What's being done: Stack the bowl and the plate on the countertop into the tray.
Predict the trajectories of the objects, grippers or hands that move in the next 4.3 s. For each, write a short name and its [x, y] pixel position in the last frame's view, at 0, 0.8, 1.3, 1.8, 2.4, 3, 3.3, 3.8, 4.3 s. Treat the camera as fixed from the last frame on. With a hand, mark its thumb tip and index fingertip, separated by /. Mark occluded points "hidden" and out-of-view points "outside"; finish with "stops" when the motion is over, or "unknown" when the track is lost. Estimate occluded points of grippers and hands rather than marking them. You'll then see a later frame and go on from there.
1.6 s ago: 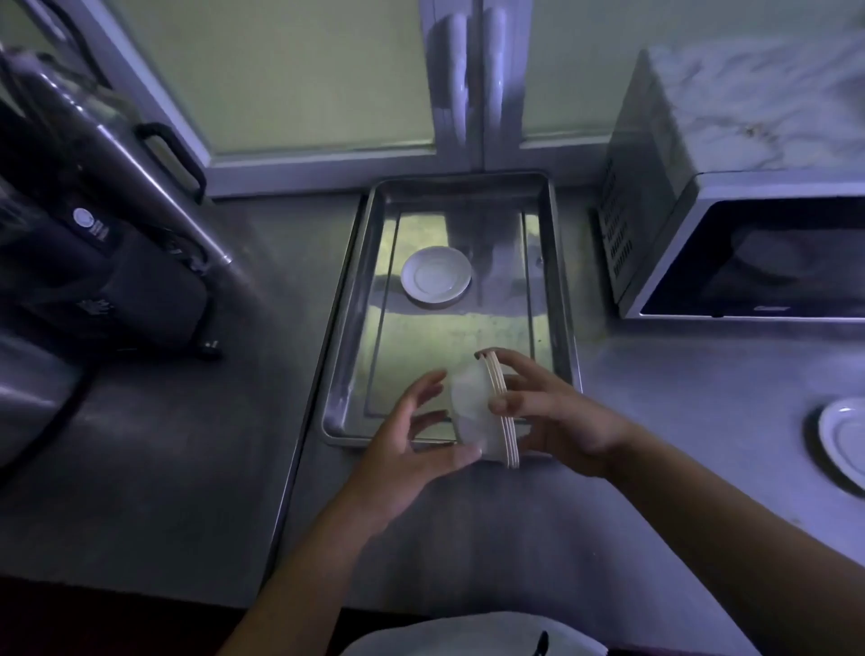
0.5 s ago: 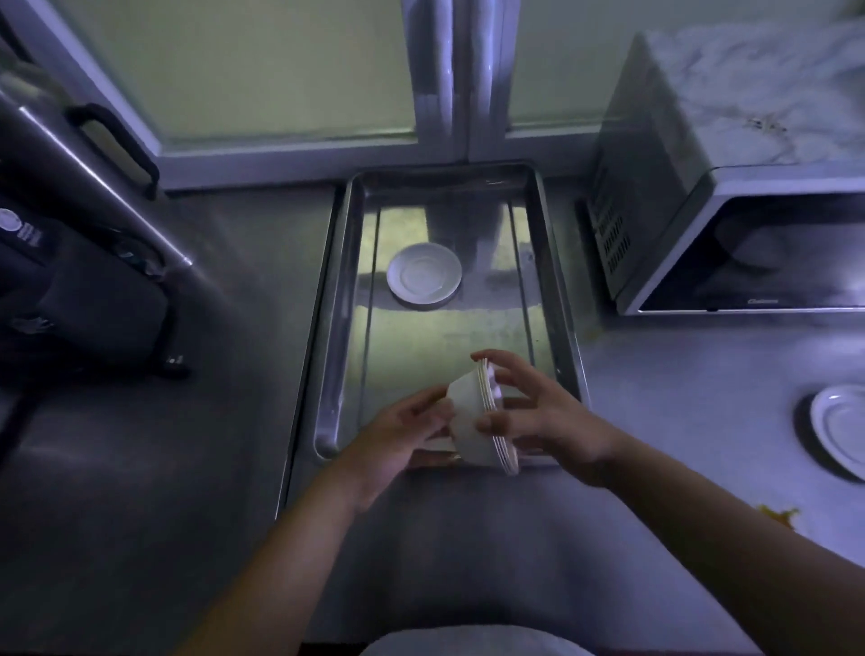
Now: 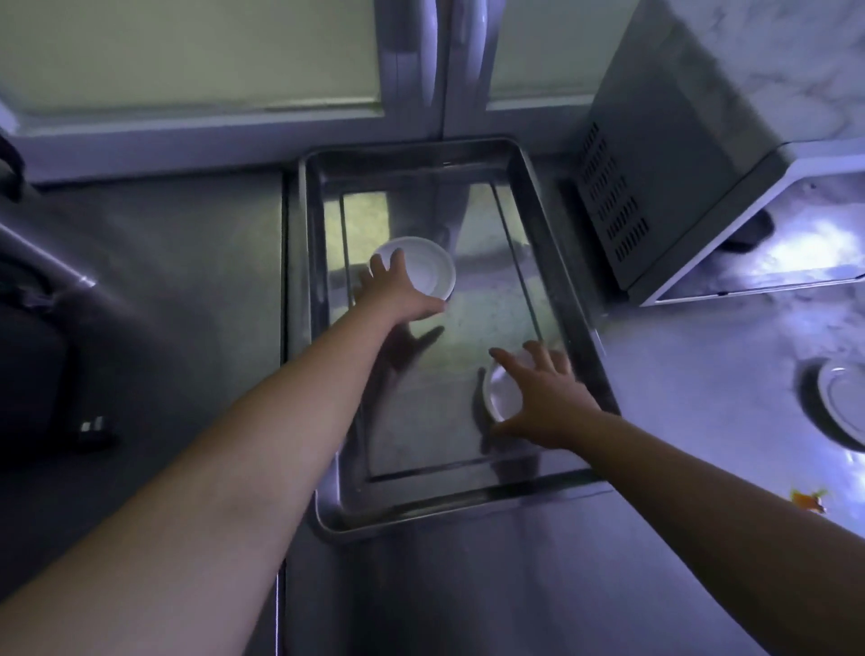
stack of white bowls: [511, 388] [529, 393] stops
small white plate: [416, 271] [417, 395] [421, 407] stops
small white plate: [846, 400] [846, 400] [846, 400] [846, 400] outside outside outside outside outside
left hand: [448, 308]/[397, 248] [457, 428]/[421, 336] [712, 475]/[714, 473] outside [858, 404]/[863, 380] outside outside outside outside
right hand: [488, 436]/[492, 341] [605, 451]/[620, 411] outside outside outside outside outside outside outside

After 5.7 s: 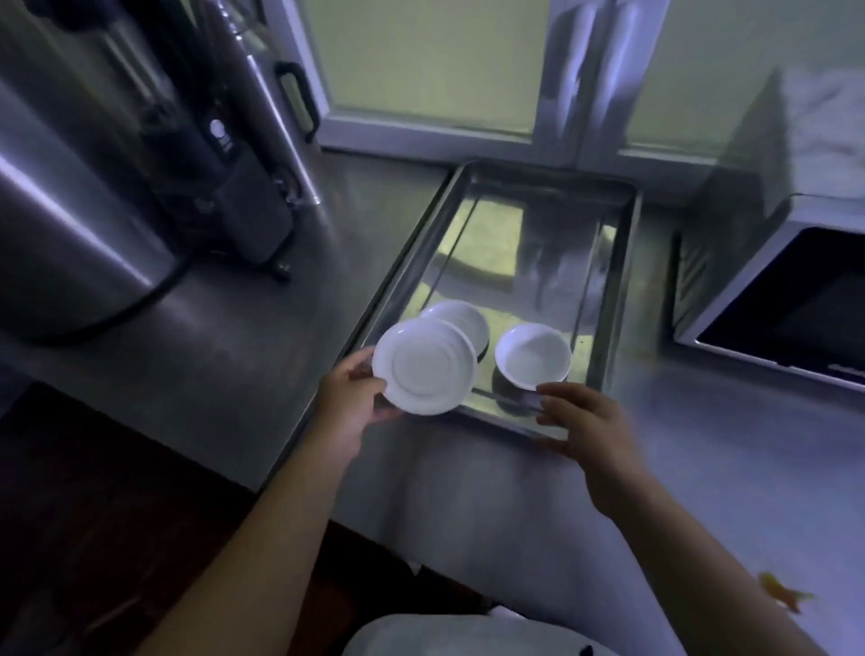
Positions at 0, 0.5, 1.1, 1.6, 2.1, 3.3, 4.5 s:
small white plate: [424, 365] [439, 321] [445, 328] [447, 325] [447, 325] [447, 325] hidden
small white plate: [424, 371] [447, 335] hidden hidden hidden hidden hidden
small white plate: outside outside outside outside outside [656, 262] [456, 342]
left hand: [381, 392]/[390, 351] [411, 321]/[429, 303] [462, 374]/[480, 301] [516, 292]/[517, 251] outside [586, 250]/[613, 202] [436, 310]/[451, 292]
right hand: [540, 402]/[534, 392] [517, 416]/[511, 406] [513, 451]/[506, 439] [702, 418]/[689, 401] outside [713, 264]/[733, 225] [447, 346]/[457, 344]

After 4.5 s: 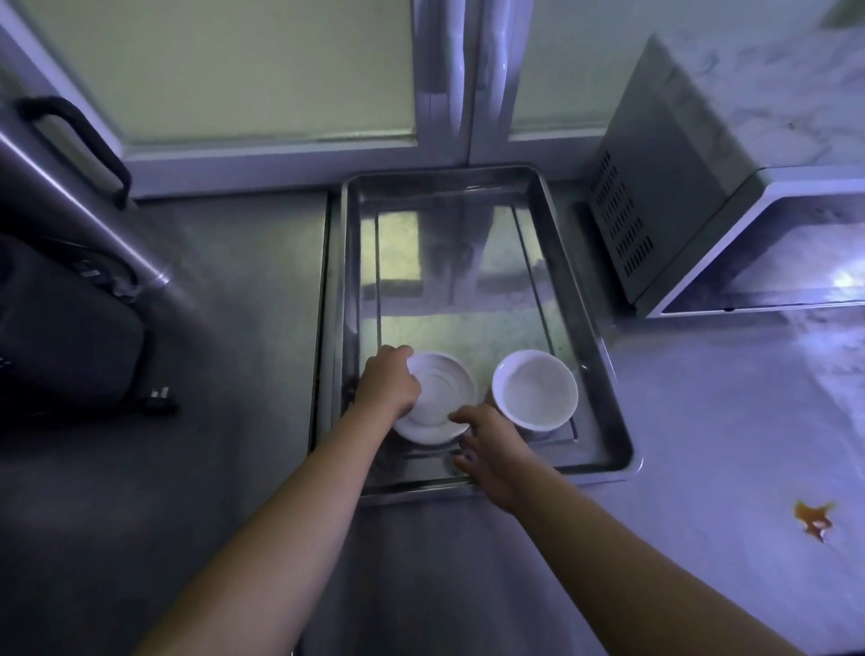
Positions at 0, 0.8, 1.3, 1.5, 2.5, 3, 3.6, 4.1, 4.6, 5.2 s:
small white bowl: hidden hidden outside outside outside outside outside outside outside [536, 391]
left hand: [401, 373]/[406, 344] outside outside outside outside outside outside outside outside [512, 623]/[542, 599]
right hand: [449, 421]/[451, 409] outside outside outside outside outside outside outside outside [552, 438]/[500, 354]

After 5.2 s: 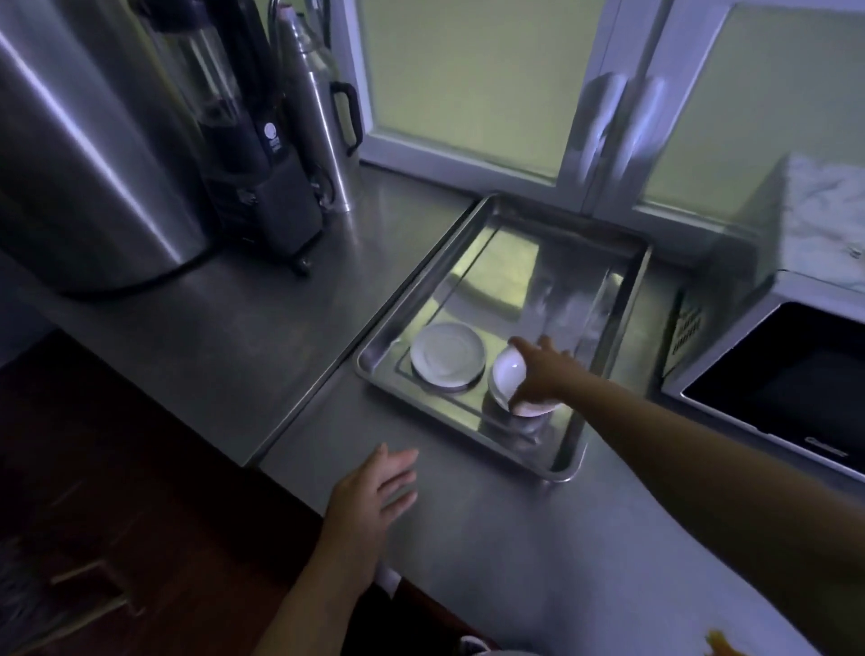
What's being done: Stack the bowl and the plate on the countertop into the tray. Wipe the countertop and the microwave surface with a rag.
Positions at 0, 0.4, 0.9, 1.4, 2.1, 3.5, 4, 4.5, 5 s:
stack of white bowls: [522, 398] [513, 381] [489, 358] [491, 397] [509, 376] hidden hidden hidden [530, 388]
left hand: [386, 451]/[412, 454] [384, 373]/[393, 373] [466, 392]/[498, 323] [466, 421]/[511, 356] [372, 397]/[382, 380] outside outside unknown
right hand: [507, 412]/[509, 338] [489, 402]/[517, 346] [478, 358]/[517, 311] [474, 405]/[519, 347] [479, 386]/[522, 341] unknown

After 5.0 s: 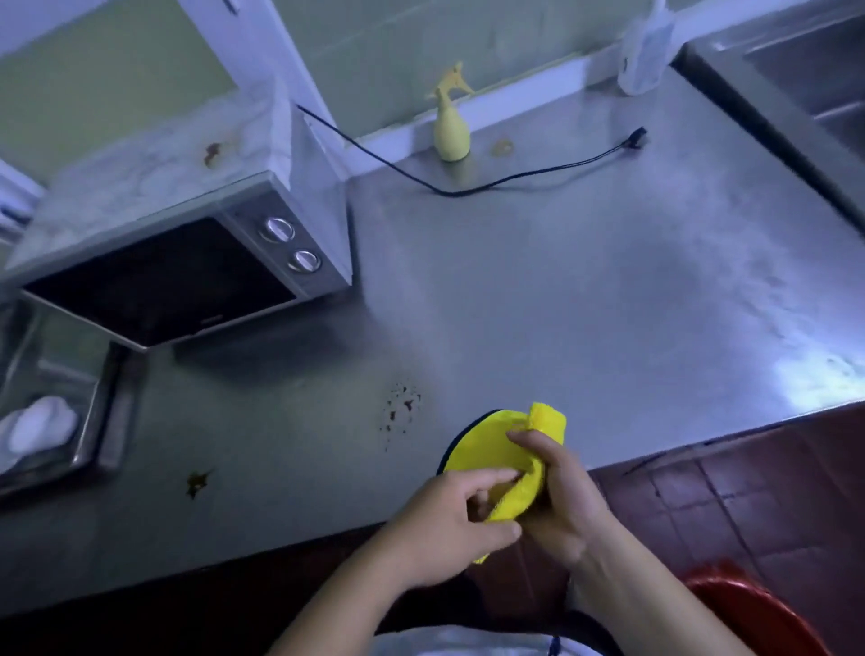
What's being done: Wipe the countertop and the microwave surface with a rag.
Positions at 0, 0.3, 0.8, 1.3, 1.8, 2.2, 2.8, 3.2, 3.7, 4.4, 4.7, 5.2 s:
yellow rag with black trim: [503, 463] [527, 409] [479, 408] [426, 356] [401, 366] [412, 458] [467, 551] [477, 525] [333, 580] [220, 426] [201, 503] [207, 399]
left hand: [519, 528]/[533, 471] [376, 441]/[392, 458] [315, 468]/[286, 438] [312, 469]/[286, 439] [314, 468]/[284, 437] [320, 467]/[294, 436] [372, 549]/[374, 527] outside/[478, 564] [332, 654]/[345, 613] [102, 518]/[83, 509] [104, 522]/[94, 512] [105, 522]/[85, 511]
right hand: [504, 434]/[482, 445] [523, 373]/[522, 383] [436, 412]/[459, 382] [387, 359]/[417, 333] [361, 398]/[370, 361] [367, 502]/[367, 452] [440, 545]/[420, 532] [519, 477]/[444, 492] [326, 553]/[325, 560] [201, 457]/[199, 440] [163, 512]/[178, 475] [175, 403]/[196, 370]

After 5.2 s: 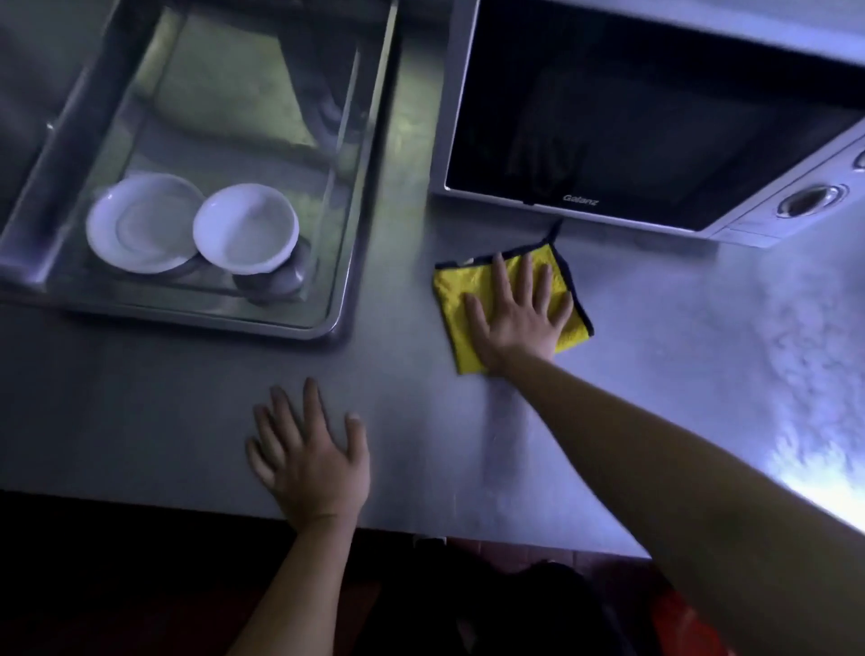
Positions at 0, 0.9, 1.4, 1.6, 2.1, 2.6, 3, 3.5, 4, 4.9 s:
yellow rag with black trim: [508, 306] [636, 526] [728, 396] [660, 311] [466, 358] [575, 495] [683, 497] outside [797, 389] [626, 206]
left hand: [346, 422]/[305, 390] [361, 420]/[321, 392] [403, 395]/[350, 384] [396, 389]/[348, 381] [403, 401]/[367, 376] [397, 422]/[379, 396] [559, 469]/[576, 458] outside [594, 314]/[611, 299] [445, 177]/[467, 120]
right hand: [474, 294]/[503, 257] [589, 526]/[630, 473] [706, 357]/[755, 361] [639, 280]/[688, 279] [428, 372]/[434, 310] [543, 576]/[537, 471] [696, 509]/[646, 486] outside [830, 377]/[775, 366] [555, 210]/[631, 206]

